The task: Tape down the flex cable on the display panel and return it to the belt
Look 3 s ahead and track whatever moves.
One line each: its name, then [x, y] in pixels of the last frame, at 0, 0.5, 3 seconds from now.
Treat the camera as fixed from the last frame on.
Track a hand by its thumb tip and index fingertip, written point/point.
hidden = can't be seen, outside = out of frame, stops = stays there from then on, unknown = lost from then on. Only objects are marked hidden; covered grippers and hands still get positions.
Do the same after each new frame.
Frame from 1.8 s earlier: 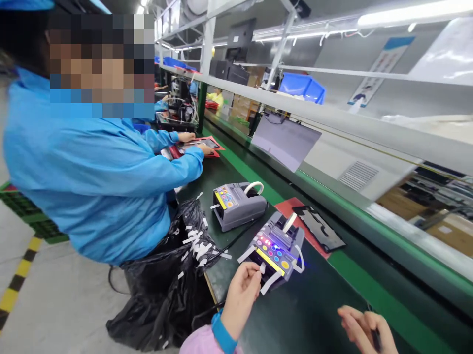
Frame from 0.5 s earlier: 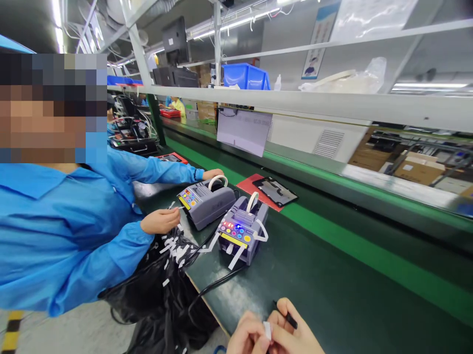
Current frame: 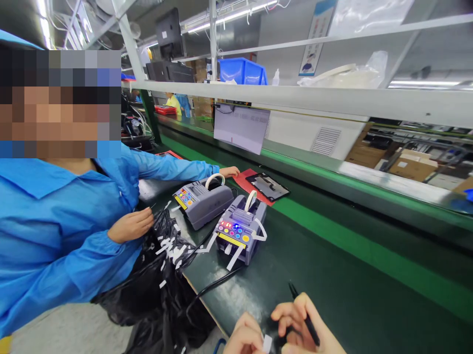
small white tape strip: [263, 320] [260, 307] [296, 352]
black tweezers: [290, 301] [293, 284] [325, 335]

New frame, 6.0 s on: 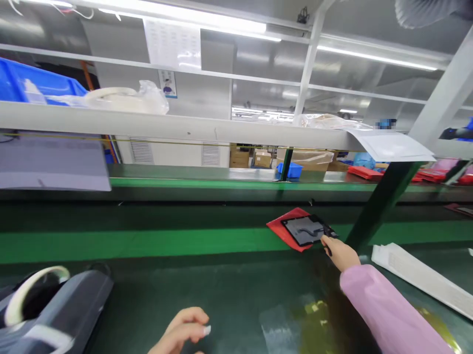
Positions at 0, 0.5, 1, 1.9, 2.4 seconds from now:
black tweezers: [327, 248] hidden hidden [268, 327] [286, 305]
display panel with flex cable: [307, 229] [276, 242] [241, 257] [227, 323] [229, 321]
red bubble wrap sleeve: [294, 229] [265, 239] [232, 251] [223, 323] [229, 321]

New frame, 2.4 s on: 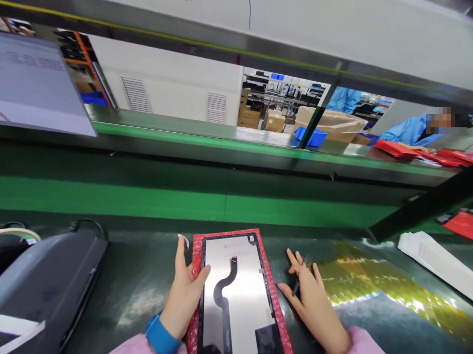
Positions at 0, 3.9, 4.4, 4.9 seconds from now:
small white tape strip: [184, 240] [241, 343] [242, 348] [236, 331]
red bubble wrap sleeve: [236, 297] [240, 314] stops
left hand: [212, 260]/[180, 241] outside/[242, 336] outside/[241, 349] outside/[233, 335]

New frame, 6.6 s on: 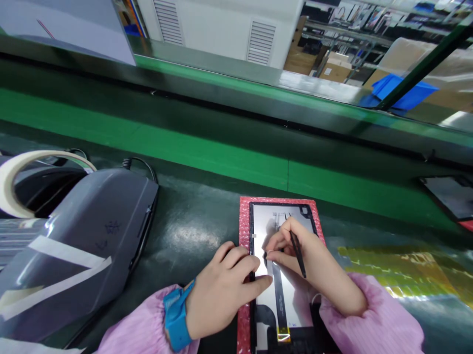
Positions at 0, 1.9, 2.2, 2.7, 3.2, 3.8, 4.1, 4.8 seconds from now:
black tweezers: [297, 252] [334, 151] [356, 150] [440, 145] [375, 151] [295, 162] [335, 193] [348, 297]
display panel with flex cable: [452, 196] [452, 196] [432, 173] outside hidden [240, 200] [284, 237] [290, 277]
red bubble wrap sleeve: hidden outside [472, 203] [468, 180] [306, 216] [261, 252] [267, 258] [286, 276]
right hand: [265, 253]/[286, 246] [326, 150]/[332, 145] [376, 186]/[382, 183] [437, 153]/[445, 146] [332, 151]/[362, 156] [274, 159]/[283, 168] [306, 194]/[320, 198] [346, 281]/[341, 286]

